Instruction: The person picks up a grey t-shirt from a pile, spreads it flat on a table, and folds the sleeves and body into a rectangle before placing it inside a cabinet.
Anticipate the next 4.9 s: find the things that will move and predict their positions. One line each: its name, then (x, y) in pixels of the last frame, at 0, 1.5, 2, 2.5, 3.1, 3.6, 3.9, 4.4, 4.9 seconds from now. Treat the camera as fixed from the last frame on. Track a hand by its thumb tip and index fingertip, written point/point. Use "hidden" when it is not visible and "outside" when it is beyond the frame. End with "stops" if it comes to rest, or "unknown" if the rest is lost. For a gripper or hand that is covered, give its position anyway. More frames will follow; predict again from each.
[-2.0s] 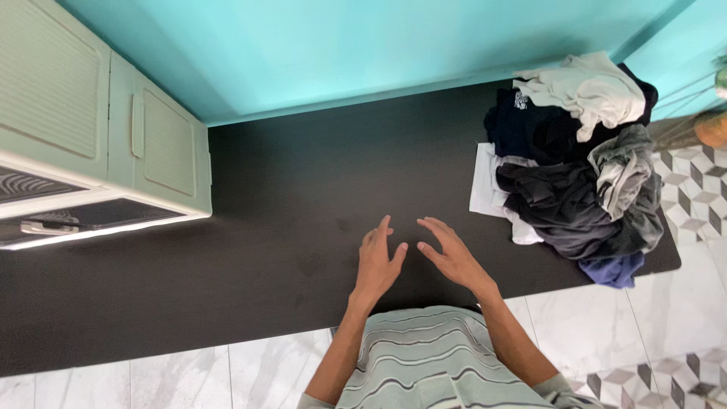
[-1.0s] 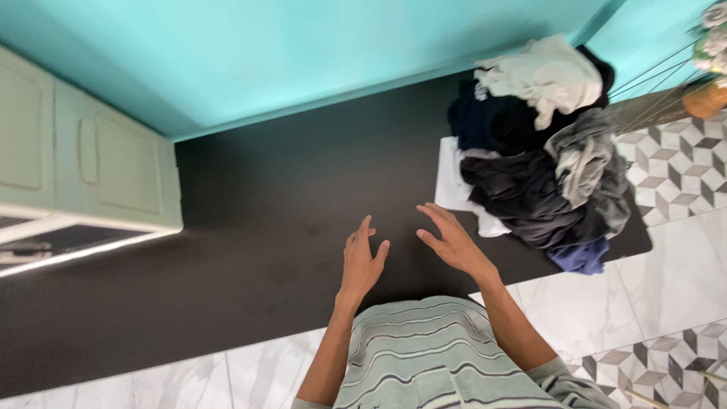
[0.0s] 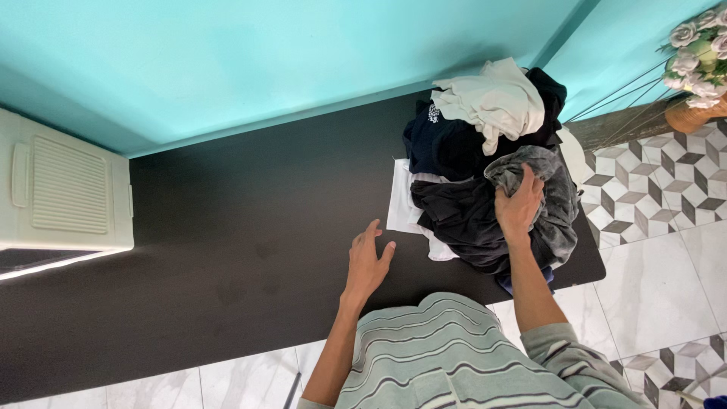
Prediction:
grey washed t-shirt: (541, 187) (277, 286) (270, 250) (258, 301) (276, 240) (297, 231) (291, 218) (239, 151) (274, 249)
left hand: (392, 245)/(375, 221) (263, 262)/(279, 254) (145, 237)/(168, 237) (253, 274)/(258, 263) (184, 221)/(192, 206) (182, 207)/(186, 203) (199, 224)/(196, 213) (129, 168)/(128, 165) (169, 222)/(168, 219)
right hand: (500, 190)/(526, 165) (298, 284)/(288, 242) (356, 222)/(359, 222) (284, 277)/(280, 252) (346, 187)/(342, 177) (358, 220)/(366, 209) (355, 169)/(354, 165) (348, 121)/(345, 115) (354, 192)/(346, 174)

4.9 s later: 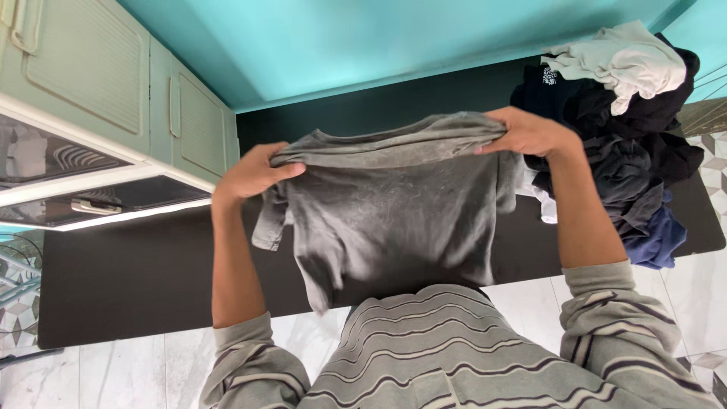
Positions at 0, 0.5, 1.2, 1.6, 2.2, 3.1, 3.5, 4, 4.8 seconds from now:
left hand: (306, 167)/(297, 167) (308, 157)/(307, 164) (320, 203)/(312, 201) (324, 254)/(316, 256) (320, 285)/(307, 284) (301, 289)/(311, 287) (306, 295)/(299, 287) (317, 297)/(304, 299) (310, 241)/(299, 239)
right hand: (476, 152)/(464, 137) (465, 131)/(465, 127) (463, 160)/(466, 148) (472, 231)/(486, 218) (486, 257)/(499, 248) (494, 271)/(495, 268) (501, 253)/(498, 251) (491, 270)/(491, 267) (490, 224)/(492, 223)

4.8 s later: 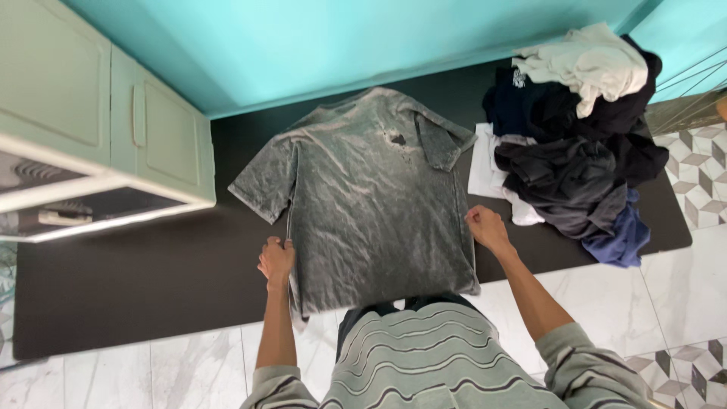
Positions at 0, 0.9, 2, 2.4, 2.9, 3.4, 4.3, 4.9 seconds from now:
grey washed t-shirt: (375, 200) (380, 202) (380, 197) (383, 199) (371, 208) (361, 195) (359, 204) (355, 205)
left hand: (289, 241)/(277, 239) (252, 188)/(240, 184) (308, 141)/(299, 133) (305, 141)/(298, 131) (354, 165)/(347, 151) (393, 131)/(396, 146) (359, 126)/(355, 123) (353, 181)/(330, 167)
right hand: (468, 217)/(470, 215) (474, 127)/(474, 120) (427, 120)/(428, 100) (437, 118)/(433, 104) (470, 129)/(478, 125) (395, 154)/(392, 136) (421, 211)/(425, 203) (443, 256)/(440, 226)

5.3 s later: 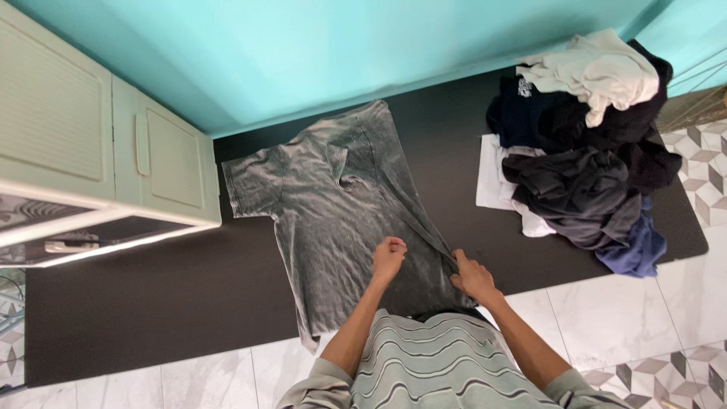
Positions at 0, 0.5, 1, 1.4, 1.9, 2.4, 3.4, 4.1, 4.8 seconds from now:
left hand: (402, 246)/(402, 244) (432, 264)/(430, 271) (389, 271)/(392, 277) (383, 286)/(382, 286) (392, 296)/(394, 300) (392, 311)/(376, 327) (359, 176)/(334, 160) (336, 166)/(334, 164) (332, 176)/(313, 173)
right hand: (455, 279)/(456, 256) (439, 286)/(444, 278) (413, 315)/(410, 296) (412, 319)/(407, 302) (428, 299)/(433, 294) (437, 307)/(442, 309) (412, 138)/(409, 131) (408, 131)/(403, 123) (405, 139)/(393, 130)

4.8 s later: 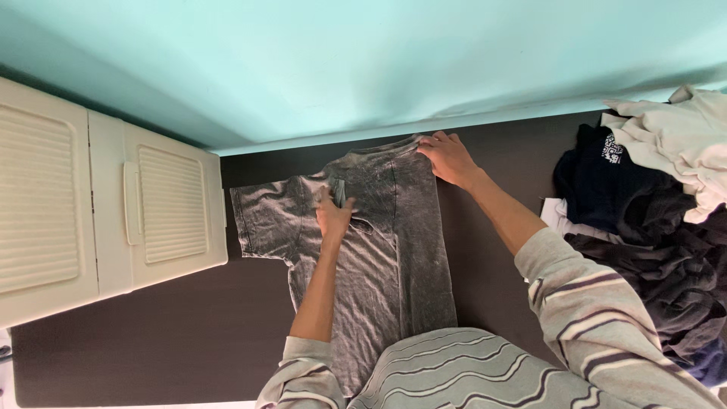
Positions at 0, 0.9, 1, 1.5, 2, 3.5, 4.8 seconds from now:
left hand: (347, 196)/(325, 188) (344, 189)/(343, 181) (371, 203)/(374, 202) (416, 253)/(409, 245) (380, 246)/(367, 238) (373, 234)/(365, 221) (396, 296)/(387, 291)
right hand: (435, 163)/(422, 151) (434, 169)/(416, 151) (433, 167)/(414, 150) (429, 157)/(424, 143) (427, 170)/(424, 145) (408, 234)/(409, 209) (445, 320)/(450, 315)

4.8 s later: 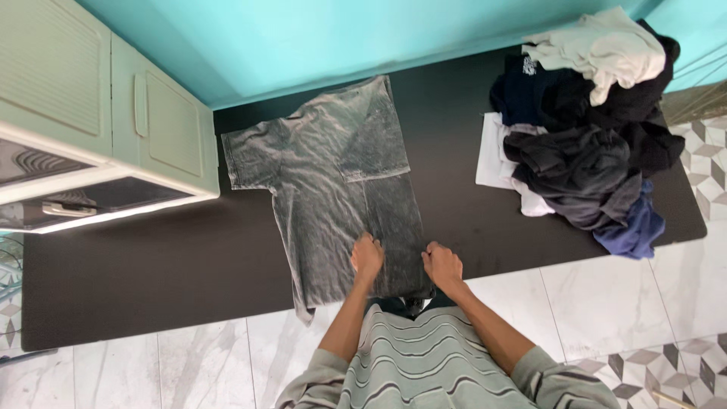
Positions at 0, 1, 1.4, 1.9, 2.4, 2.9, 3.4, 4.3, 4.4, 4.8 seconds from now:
grey washed t-shirt: (343, 195) (343, 192) (344, 190) (346, 190) (346, 190) (360, 199) (370, 195) (372, 195) (371, 194) (368, 200)
left hand: (379, 239)/(371, 238) (395, 275)/(405, 279) (395, 276)/(415, 283) (383, 295)/(383, 303) (331, 266)/(322, 258) (318, 252)/(301, 243) (334, 245)/(327, 247) (303, 173)/(298, 164) (305, 165)/(301, 154) (318, 150)/(313, 141)
right hand: (424, 253)/(428, 249) (422, 300)/(429, 273) (431, 289)/(431, 274) (437, 304)/(438, 287) (427, 269)/(426, 261) (340, 197)/(337, 188) (290, 202)/(282, 176) (356, 136)/(350, 125) (362, 130)/(357, 118) (358, 131)/(340, 119)

